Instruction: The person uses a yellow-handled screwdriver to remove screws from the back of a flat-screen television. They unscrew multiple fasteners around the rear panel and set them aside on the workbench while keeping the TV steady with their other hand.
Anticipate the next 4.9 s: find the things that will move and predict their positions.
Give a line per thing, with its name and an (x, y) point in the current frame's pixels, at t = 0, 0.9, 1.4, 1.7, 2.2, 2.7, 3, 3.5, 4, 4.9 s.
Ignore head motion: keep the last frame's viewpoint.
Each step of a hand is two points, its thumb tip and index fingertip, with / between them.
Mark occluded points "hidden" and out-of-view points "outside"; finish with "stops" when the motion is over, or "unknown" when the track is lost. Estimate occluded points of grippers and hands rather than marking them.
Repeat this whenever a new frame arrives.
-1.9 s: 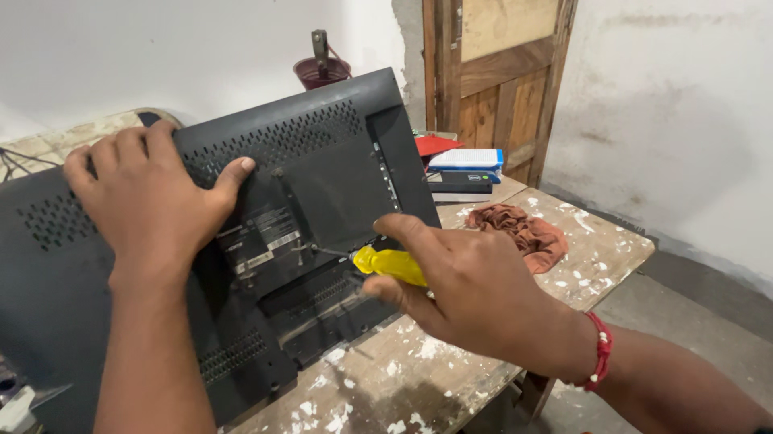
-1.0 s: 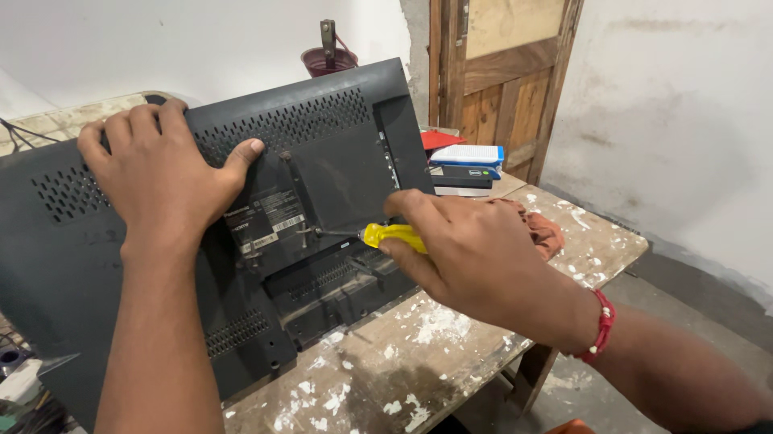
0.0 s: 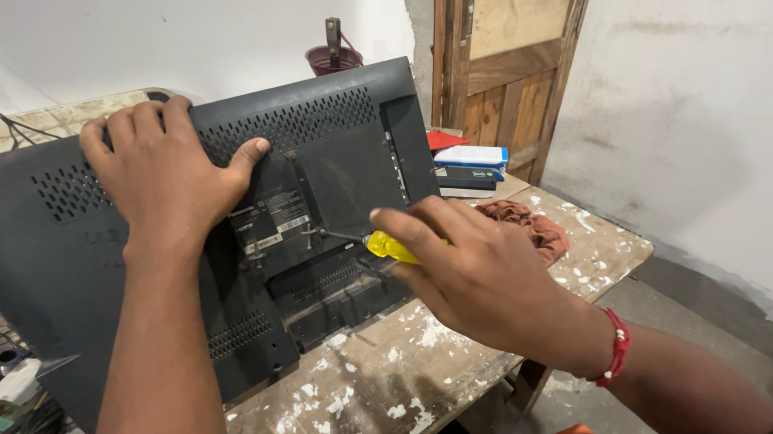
yellow-handled screwdriver: (385, 245) (378, 244) (387, 245) (385, 247) (384, 251) (379, 249) (380, 249) (372, 253) (372, 256) (380, 252)
right hand: (400, 275)/(387, 216) (397, 272)/(389, 236) (390, 265)/(404, 214) (394, 271)/(406, 240) (381, 280)/(397, 227) (398, 278)/(389, 257) (386, 284)/(391, 238) (387, 294)/(380, 259) (388, 291)/(377, 263) (385, 279)/(380, 229)

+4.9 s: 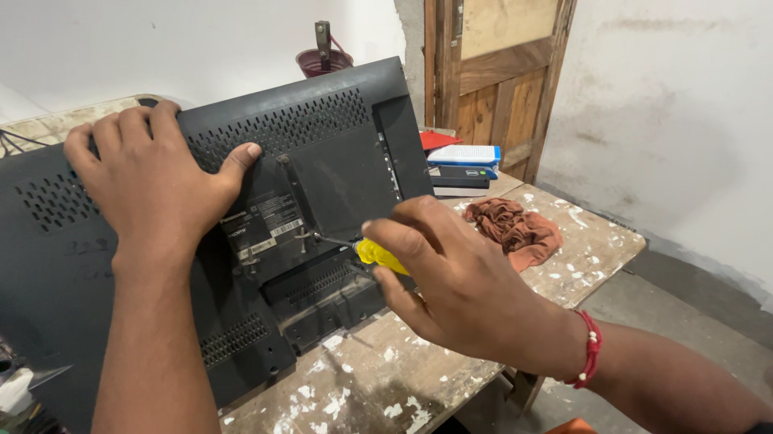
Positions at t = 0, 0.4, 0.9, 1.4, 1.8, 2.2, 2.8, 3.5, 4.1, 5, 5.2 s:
yellow-handled screwdriver: (373, 252) (368, 250) (372, 248) (365, 249) (370, 251) (373, 252) (371, 248) (375, 245) (381, 242) (410, 232) (400, 230)
left hand: (246, 153)/(156, 121) (246, 155)/(155, 121) (242, 156)/(156, 121) (241, 158)/(157, 122) (238, 159)/(154, 121) (238, 160)/(153, 122) (235, 160)/(150, 122) (237, 161)/(153, 123) (234, 161)/(153, 128) (222, 167)/(148, 136) (223, 167)/(148, 134)
right hand: (379, 278)/(372, 229) (383, 288)/(370, 255) (388, 282)/(385, 247) (385, 283)/(379, 250) (381, 289)/(378, 256) (379, 298)/(371, 265) (386, 294)/(367, 255) (393, 293)/(377, 261) (382, 289)/(375, 256) (385, 276)/(367, 245) (393, 277)/(369, 253)

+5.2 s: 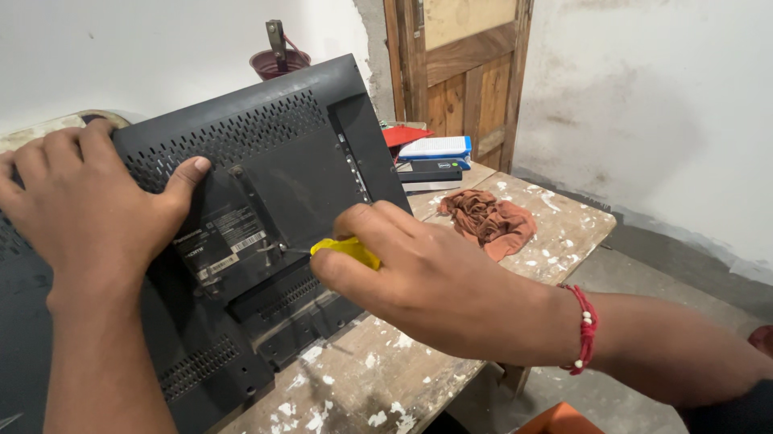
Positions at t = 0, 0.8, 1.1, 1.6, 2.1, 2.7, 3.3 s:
yellow-handled screwdriver: (336, 250) (391, 272) (401, 291) (396, 297) (370, 303) stops
small metal screw: (283, 247) (385, 342) (385, 342) (385, 342) hidden hidden (403, 244)
right hand: (362, 285)/(333, 263) (431, 266)/(435, 242) (431, 284)/(436, 267) (423, 299)/(419, 281) (391, 346)/(392, 339) (388, 328)/(392, 320) (411, 237)/(405, 235)

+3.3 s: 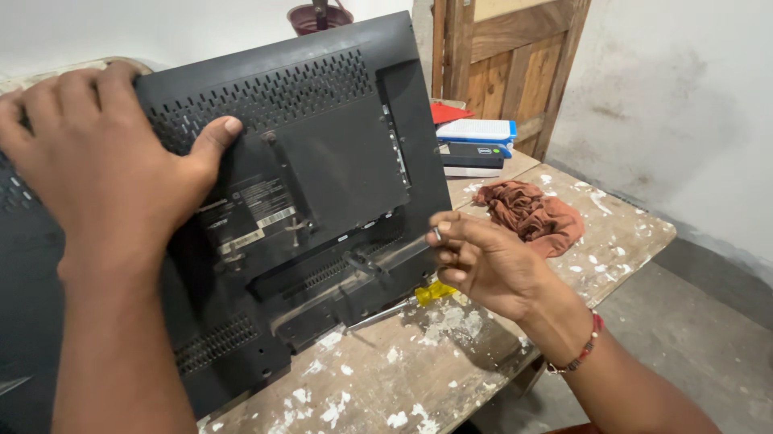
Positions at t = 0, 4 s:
black flat-screen television: (215, 235) (240, 217)
left hand: (200, 145)/(115, 102) (212, 143)/(188, 154)
right hand: (446, 227)/(439, 224) (583, 212)/(594, 198)

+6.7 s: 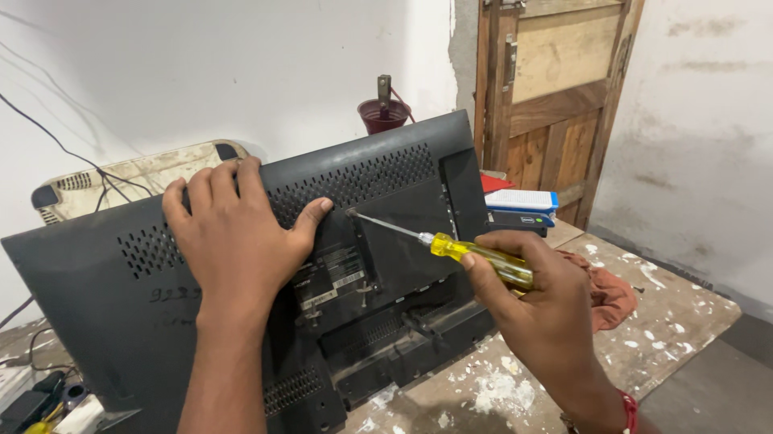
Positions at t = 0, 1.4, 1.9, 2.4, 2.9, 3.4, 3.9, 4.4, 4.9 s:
yellow-handled screwdriver: (448, 247) (406, 207) (409, 213) (406, 227) (405, 225) (406, 232) (417, 242) (424, 254) (425, 244)
left hand: (324, 205)/(248, 164) (315, 205)/(245, 166) (316, 207)/(246, 167) (318, 205)/(245, 166) (319, 209)/(245, 170) (316, 211)/(242, 169) (310, 210)/(231, 176) (305, 196)/(238, 169) (304, 196)/(241, 169)
right hand: (470, 262)/(480, 244) (398, 214)/(436, 185) (410, 228)/(441, 157) (421, 227)/(446, 197) (417, 224)/(446, 221) (406, 243)/(431, 223) (440, 248)/(455, 238) (442, 270)/(465, 250) (445, 257)/(470, 244)

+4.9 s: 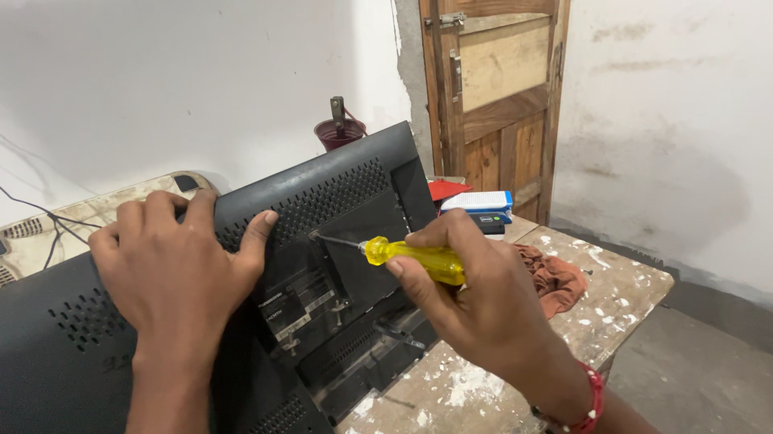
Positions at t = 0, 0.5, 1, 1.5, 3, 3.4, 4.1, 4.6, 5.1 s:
yellow-handled screwdriver: (384, 252) (385, 254) (400, 259) (382, 270) (374, 273) (379, 269) (384, 269) (393, 262) (392, 257)
right hand: (397, 262)/(419, 247) (401, 279)/(413, 253) (419, 271)/(441, 260) (389, 287)/(417, 275) (375, 297)/(405, 282) (384, 297)/(407, 281) (387, 289)/(414, 269) (403, 278)/(417, 266) (398, 272)/(419, 263)

